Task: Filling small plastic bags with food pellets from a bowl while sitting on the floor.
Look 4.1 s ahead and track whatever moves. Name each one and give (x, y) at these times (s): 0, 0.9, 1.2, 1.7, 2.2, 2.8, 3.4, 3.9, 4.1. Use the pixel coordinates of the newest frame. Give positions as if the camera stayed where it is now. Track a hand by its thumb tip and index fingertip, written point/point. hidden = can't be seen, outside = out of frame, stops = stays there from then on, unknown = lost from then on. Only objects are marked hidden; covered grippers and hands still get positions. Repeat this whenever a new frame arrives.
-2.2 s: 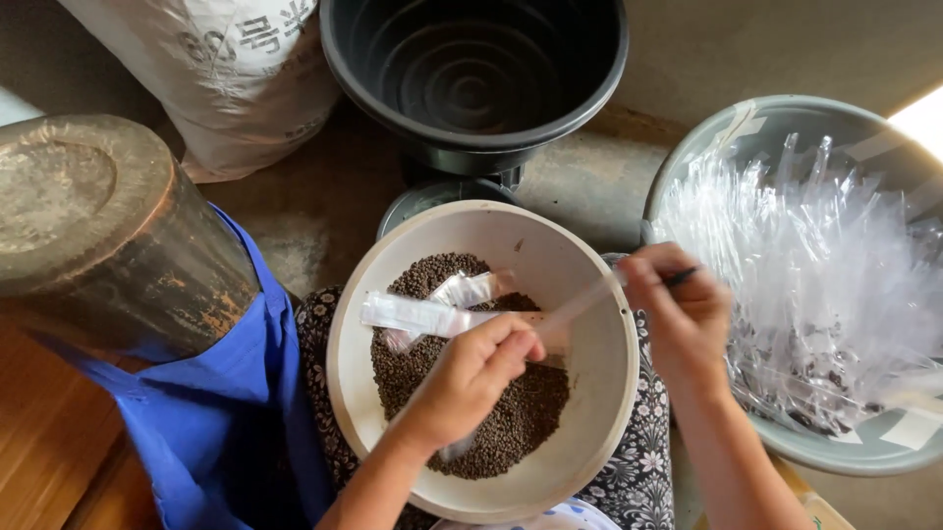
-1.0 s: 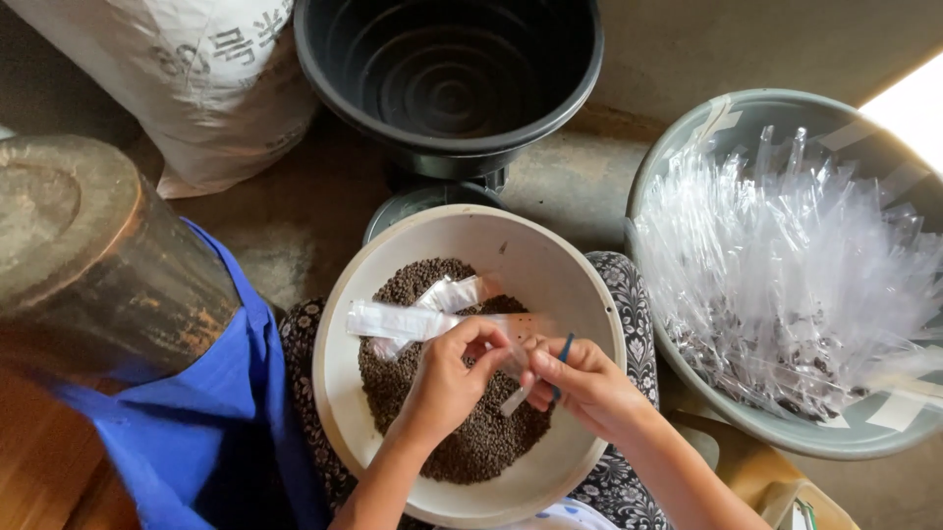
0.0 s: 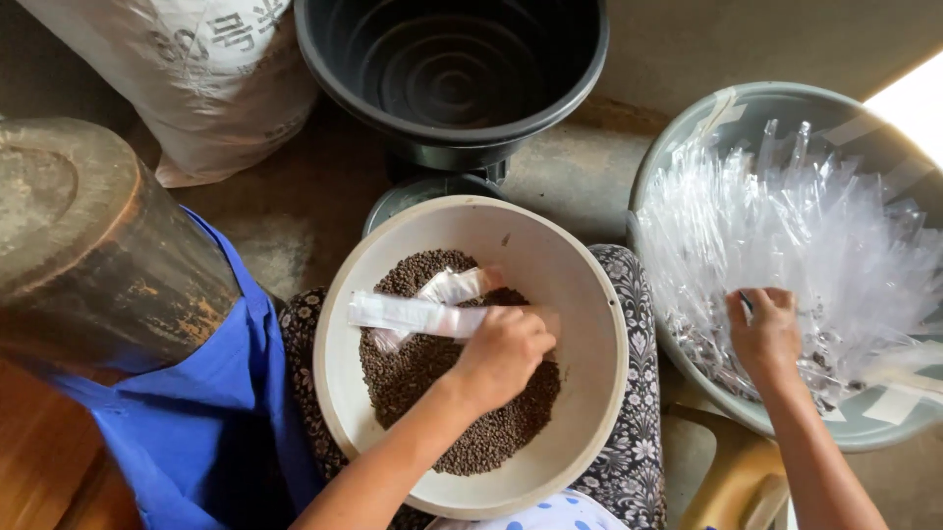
small blue spoon: (746, 303) (564, 369) (561, 397) (540, 375) (520, 355) (531, 351) (543, 347) stops
narrow clear plastic bag: hidden (464, 435) (475, 329) (469, 375) (461, 441) (486, 344) (488, 349) (526, 384) (460, 425)
left hand: (540, 350)/(548, 348) (517, 387)/(525, 389) (411, 283)/(417, 285) (522, 364)/(532, 348) (501, 427)/(457, 415) (518, 348)/(486, 311) (521, 354)/(509, 316) (534, 406)/(512, 393) (540, 448)/(479, 431)
right hand: (731, 297)/(741, 297) (589, 348)/(573, 351) (569, 388)/(559, 385) (507, 373)/(498, 370) (513, 351)/(514, 377) (496, 416)/(479, 394) (522, 360)/(513, 347) (524, 366)/(517, 367) (534, 349)/(532, 360)

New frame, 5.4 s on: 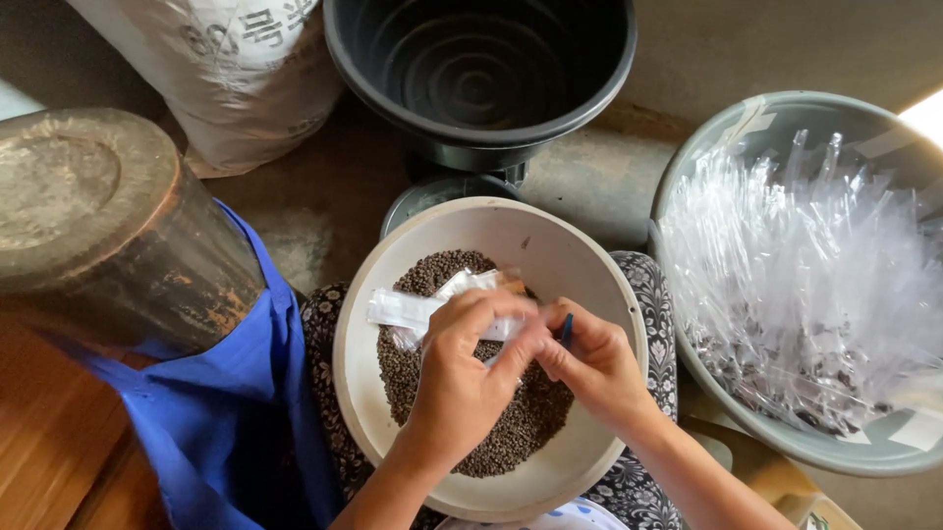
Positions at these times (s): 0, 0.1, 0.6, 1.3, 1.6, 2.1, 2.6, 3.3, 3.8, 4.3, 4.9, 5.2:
small blue spoon: (566, 330) (569, 319) (533, 338) (603, 346) (619, 335) (640, 294) (532, 338) (555, 346) (571, 351) (546, 374) (759, 315) (666, 325)
narrow clear plastic bag: (516, 342) (526, 342) (502, 389) (543, 405) (528, 411) (496, 344) (503, 299) (542, 347) (530, 356) (492, 326) hidden hidden
left hand: (545, 336)/(533, 318) (537, 326)/(530, 321) (554, 412)/(506, 406) (569, 415)/(532, 407) (584, 421)/(549, 404) (505, 314)/(482, 278) (516, 294)/(484, 263) (511, 358)/(527, 340) (529, 376)/(527, 358) (448, 287)/(461, 285) (555, 347)/(558, 345) (544, 320)/(546, 313)
right hand: (537, 344)/(533, 340) (551, 327)/(535, 335) (525, 354)/(512, 350) (613, 298)/(597, 331) (646, 281)/(620, 311) (647, 283)/(619, 280) (497, 366)/(502, 322) (542, 362)/(540, 362) (539, 359)/(536, 352) (518, 367)/(516, 377) (740, 311)/(764, 301) (691, 295)/(662, 306)

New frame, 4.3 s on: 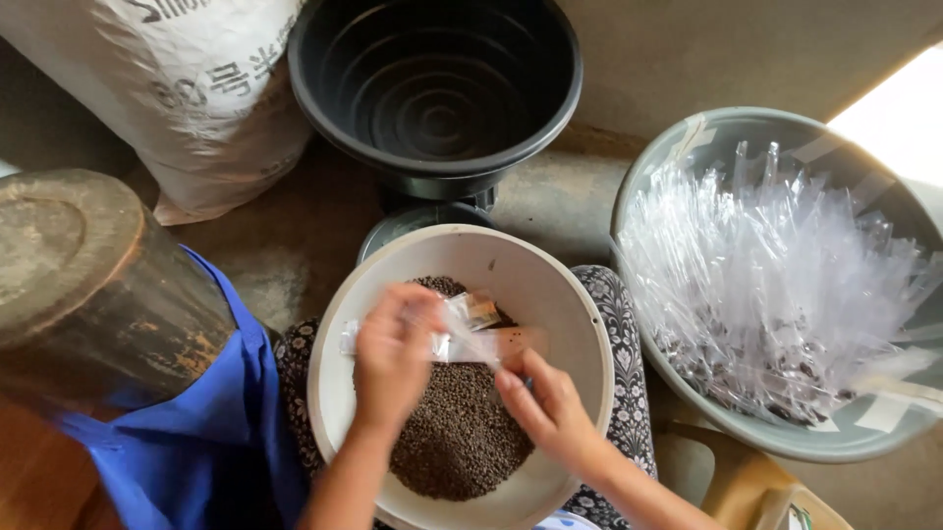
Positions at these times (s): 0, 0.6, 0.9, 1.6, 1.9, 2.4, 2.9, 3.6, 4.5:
small blue spoon: (528, 383) (733, 315) (642, 329) (517, 358) (551, 370) (559, 387) (555, 383) (551, 378) (579, 365)
narrow clear plastic bag: hidden hidden (526, 335) (468, 439) (418, 434) (511, 369) (493, 352) (511, 408) (539, 346)
left hand: (427, 302)/(439, 300) (538, 356)/(540, 355) (524, 330)/(526, 324) (497, 418)/(473, 411) (544, 417)/(519, 386) (569, 417)/(530, 325) (483, 361)/(496, 337) (507, 374)/(505, 370) (534, 297)/(520, 305)
right hand: (500, 378)/(499, 388) (715, 313)/(737, 301) (663, 300)/(637, 311) (513, 354)/(513, 379) (550, 355)/(543, 372) (520, 391)/(527, 394) (509, 425)/(507, 422) (524, 392)/(532, 416) (552, 368)/(545, 387)

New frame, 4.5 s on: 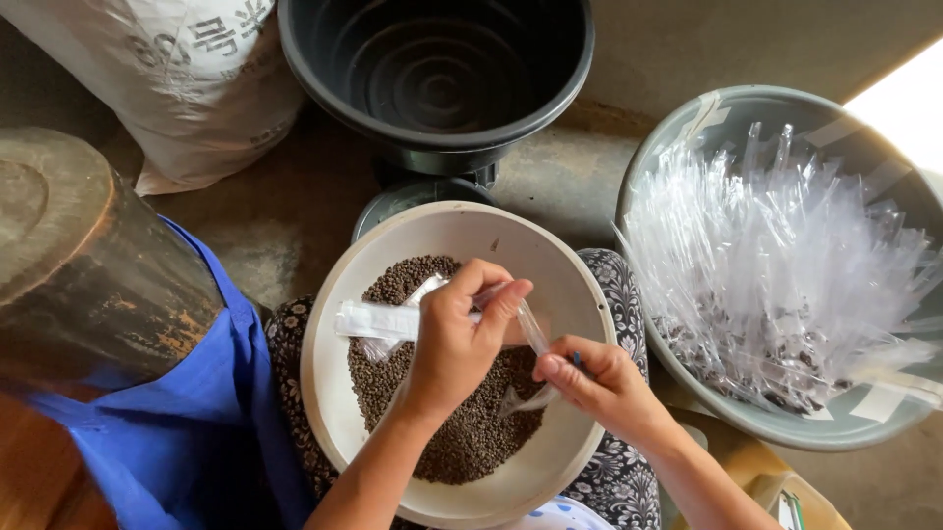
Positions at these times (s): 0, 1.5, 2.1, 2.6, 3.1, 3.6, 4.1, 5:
small blue spoon: (575, 361) (504, 357) (558, 332) (624, 301) (525, 326) (553, 369) (557, 397) (553, 364)
narrow clear plastic bag: hidden (437, 448) (467, 349) (539, 334) (506, 334) (500, 381) (457, 310) hidden
left hand: (529, 291)/(515, 300) (483, 417)/(429, 408) (508, 351)/(465, 317) (485, 363)/(488, 384) (493, 372)/(508, 368) (494, 368)/(492, 360) (392, 228)/(395, 229) (526, 378)/(529, 360)
right hand: (546, 364)/(539, 383) (499, 374)/(495, 384) (474, 415)/(465, 403) (594, 302)/(587, 325) (507, 334)/(513, 349) (524, 374)/(518, 397) (520, 388)/(518, 392) (472, 378)/(463, 370)

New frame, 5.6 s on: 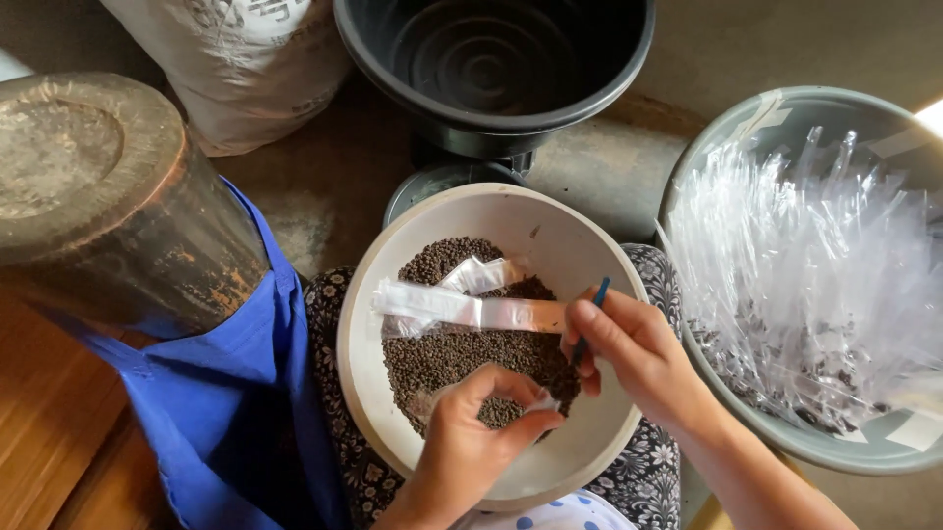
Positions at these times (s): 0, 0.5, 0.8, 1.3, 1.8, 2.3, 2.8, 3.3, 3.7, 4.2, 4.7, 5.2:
small blue spoon: (589, 322) (650, 300) (685, 286) (557, 316) (589, 362) (584, 351) (763, 311) (584, 318) (608, 312) (651, 301) (625, 321) (606, 330)
narrow clear plastic bag: (533, 406) (518, 340) (586, 310) (537, 303) (538, 383) (548, 332) hidden hidden hidden hidden hidden hidden
narrow clear plastic bag: hidden hidden hidden hidden hidden hidden hidden (541, 309) (482, 400) (422, 395) (583, 309) (548, 319)
left hand: (556, 428)/(536, 409) (565, 341)/(538, 323) (532, 351)/(538, 377) (526, 356)/(547, 353) (532, 352)/(532, 350) (558, 293)/(551, 295) (552, 327)/(561, 324) (571, 302)/(576, 306) (515, 375)/(461, 355) (567, 367)/(547, 341) (563, 360)/(568, 366) (515, 352)/(545, 338)
right hand: (584, 309)/(572, 341) (510, 386)/(504, 354) (655, 287)/(648, 281) (543, 323)/(542, 335) (560, 371)/(557, 400) (555, 344)/(535, 324) (751, 309)/(755, 315) (569, 320)/(558, 279) (516, 379)/(523, 403) (655, 296)/(628, 299) (594, 320)/(587, 318) (557, 316)/(550, 276)

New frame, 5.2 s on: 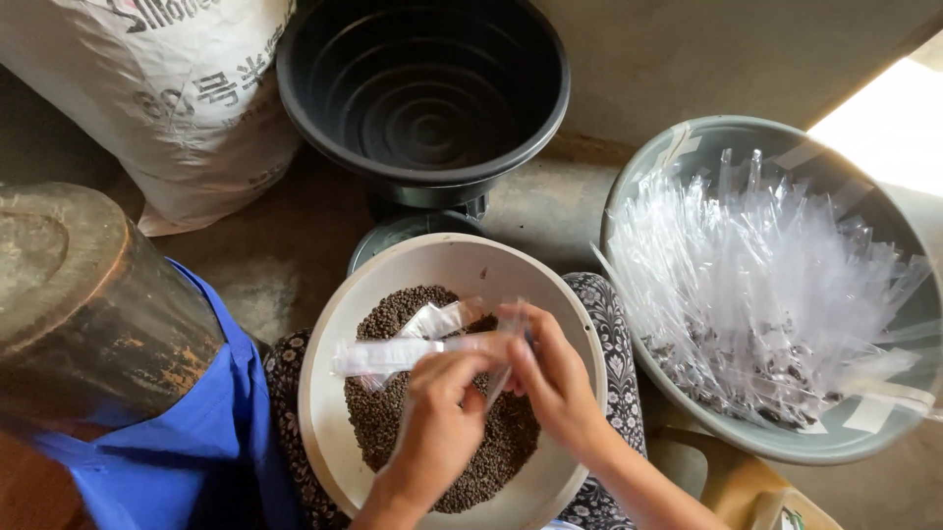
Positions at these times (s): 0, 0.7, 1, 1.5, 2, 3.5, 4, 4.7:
small blue spoon: (561, 355) (545, 366) (511, 410) (721, 310) hidden (609, 305) (577, 327) (540, 352)
narrow clear plastic bag: (505, 350) (497, 372) (434, 355) hidden hidden hidden hidden hidden
narrow clear plastic bag: hidden hidden hidden hidden hidden (521, 345) (466, 346) (508, 375)
left hand: (477, 387)/(503, 369) (499, 402)/(508, 375) (372, 299)/(381, 308) (526, 345)/(528, 343) (517, 359)/(527, 349) (478, 377)/(481, 391) (478, 368)/(492, 362) (506, 404)/(498, 387)
right hand: (512, 347)/(503, 308) (507, 372)/(510, 381) (479, 405)/(482, 406) (701, 315)/(721, 300) (497, 368)/(480, 335) (583, 305)/(577, 312) (495, 437)/(502, 442) (520, 367)/(517, 360)

